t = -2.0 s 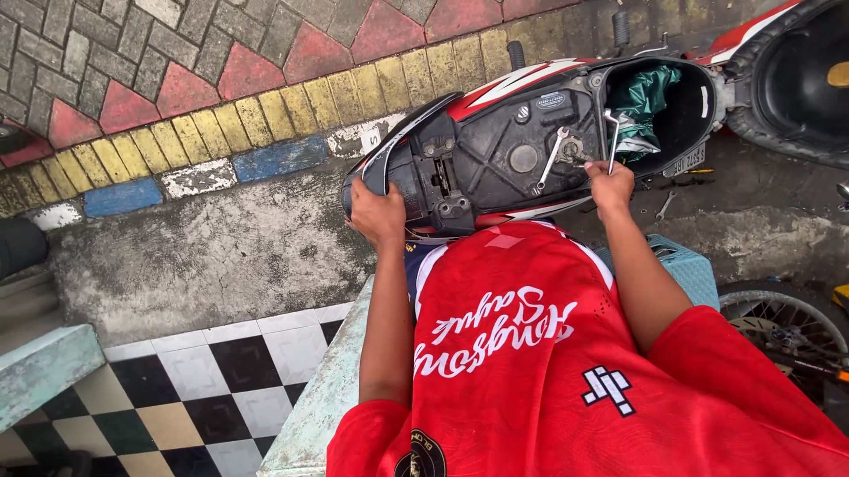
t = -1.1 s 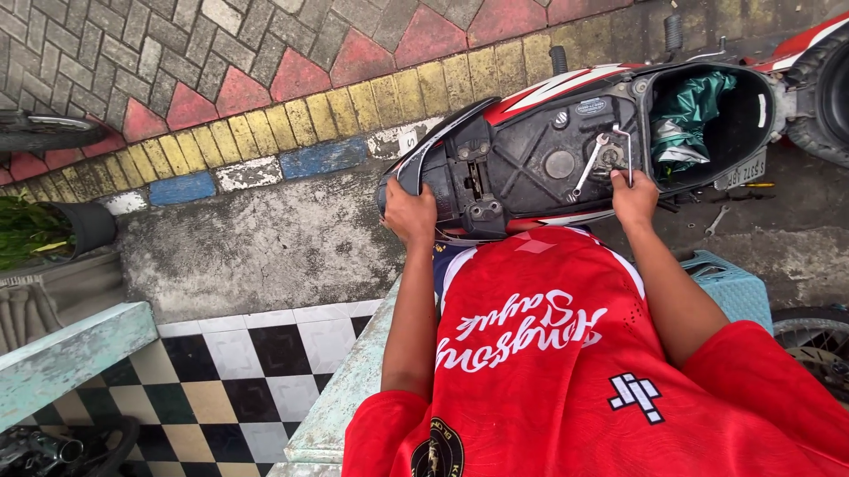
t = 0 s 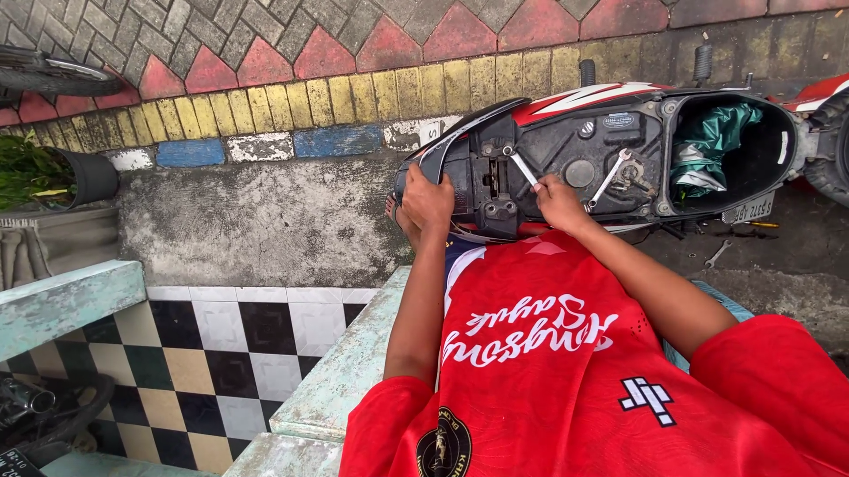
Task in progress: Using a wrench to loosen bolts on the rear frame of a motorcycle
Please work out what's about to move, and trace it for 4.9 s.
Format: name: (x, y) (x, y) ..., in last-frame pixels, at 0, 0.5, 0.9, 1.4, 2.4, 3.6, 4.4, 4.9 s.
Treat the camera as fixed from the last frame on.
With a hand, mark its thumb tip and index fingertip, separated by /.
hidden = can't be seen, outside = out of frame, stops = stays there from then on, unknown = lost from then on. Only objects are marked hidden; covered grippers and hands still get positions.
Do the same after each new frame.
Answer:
silver offset ring wrench: (532, 179) (532, 177) (535, 176) (535, 176) (540, 183) (554, 175) (559, 131) (473, 108)
right hand: (537, 185)/(535, 188) (536, 182)/(534, 185) (538, 179)/(534, 184) (536, 180)/(531, 178) (542, 196)/(553, 197) (574, 192)/(577, 183) (587, 113)/(595, 104) (460, 98)/(460, 96)

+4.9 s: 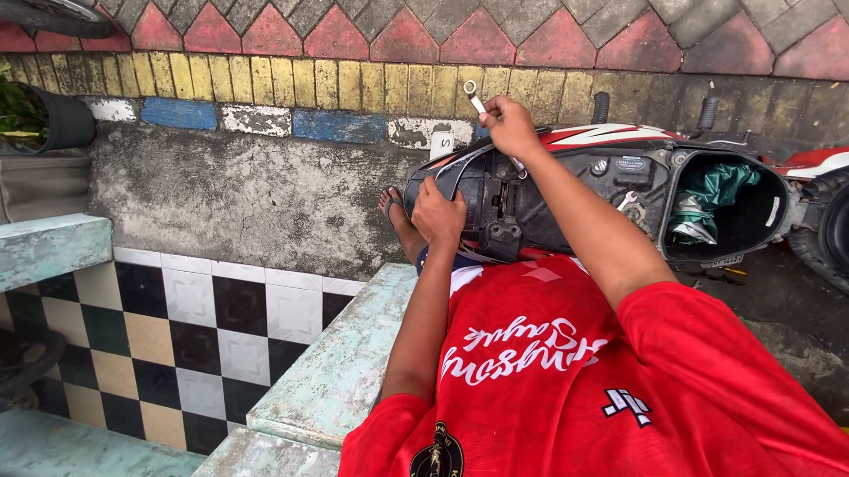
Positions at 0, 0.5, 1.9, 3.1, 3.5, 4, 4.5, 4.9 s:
silver offset ring wrench: (494, 127) (505, 121) (602, 174) (581, 198) (554, 208) (548, 208) (564, 189) (573, 154)
right hand: (483, 115)/(482, 113) (499, 108)/(492, 107) (602, 152)/(593, 156) (585, 214)/(581, 200) (560, 220)/(556, 209) (550, 217)/(548, 206) (571, 195)/(565, 186) (581, 155)/(576, 149)

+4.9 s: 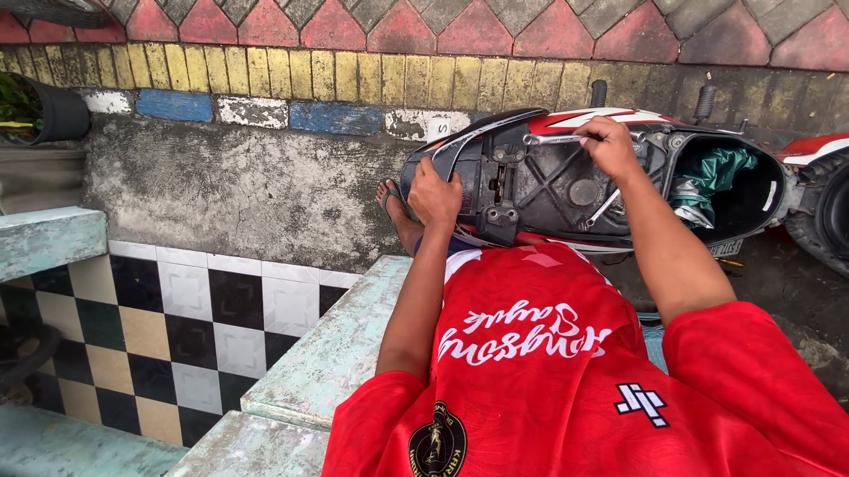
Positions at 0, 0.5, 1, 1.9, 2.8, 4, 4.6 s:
silver offset ring wrench: (570, 138) (548, 156) (534, 169) (545, 171) (540, 192) (565, 154) (536, 195)
right hand: (579, 139)/(574, 133) (529, 166)/(530, 159) (520, 170)/(517, 161) (538, 173)/(537, 170) (540, 194)/(536, 201) (565, 154)/(565, 153) (537, 196)/(530, 199)

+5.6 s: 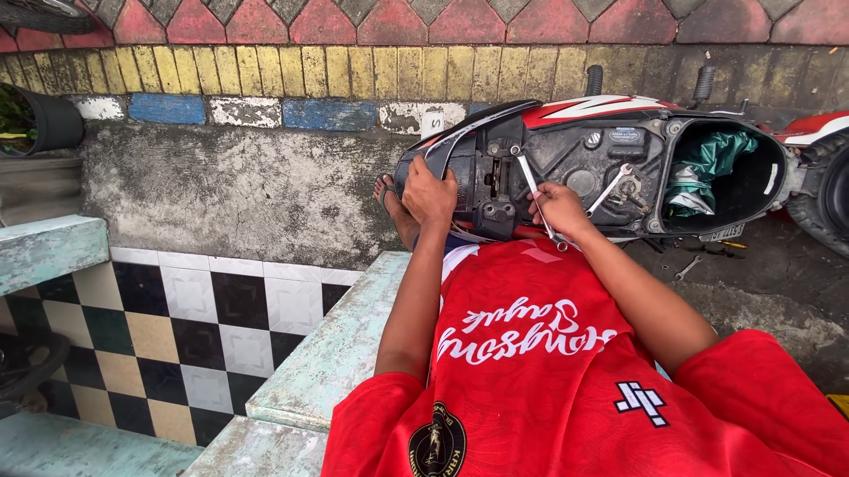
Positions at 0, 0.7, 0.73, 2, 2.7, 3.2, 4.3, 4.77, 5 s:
silver offset ring wrench: (536, 193) (546, 180) (551, 178) (539, 172) (531, 169) (586, 144) (523, 157) stops
right hand: (536, 193)/(529, 197) (549, 184)/(542, 186) (552, 180)/(547, 180) (521, 160)/(529, 151) (508, 157)/(517, 154) (523, 157)/(528, 146) (513, 162)/(522, 159) stops

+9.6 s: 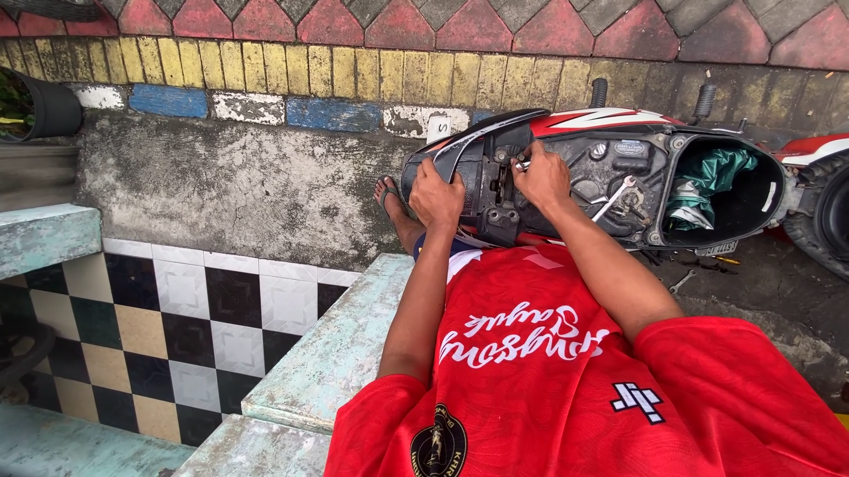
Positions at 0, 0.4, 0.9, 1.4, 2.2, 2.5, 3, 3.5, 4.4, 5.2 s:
silver offset ring wrench: (527, 164) (527, 164) (527, 165) (529, 164) (528, 164) (527, 164) (527, 165) (534, 164) (645, 212) (653, 224)
left hand: (453, 177)/(433, 165) (453, 177)/(433, 164) (454, 177)/(433, 164) (454, 178)/(433, 165) (452, 177)/(433, 164) (452, 177)/(432, 164) (452, 178)/(432, 163) (452, 177)/(432, 163) (457, 172)/(436, 146) (496, 162)/(498, 151)
right hand: (514, 165)/(525, 160) (519, 163)/(527, 160) (521, 170)/(523, 161) (515, 166)/(525, 161) (518, 164)/(527, 160) (516, 163)/(528, 160) (519, 169)/(524, 162) (529, 164)/(530, 154) (636, 210)/(643, 207) (644, 217)/(653, 219)

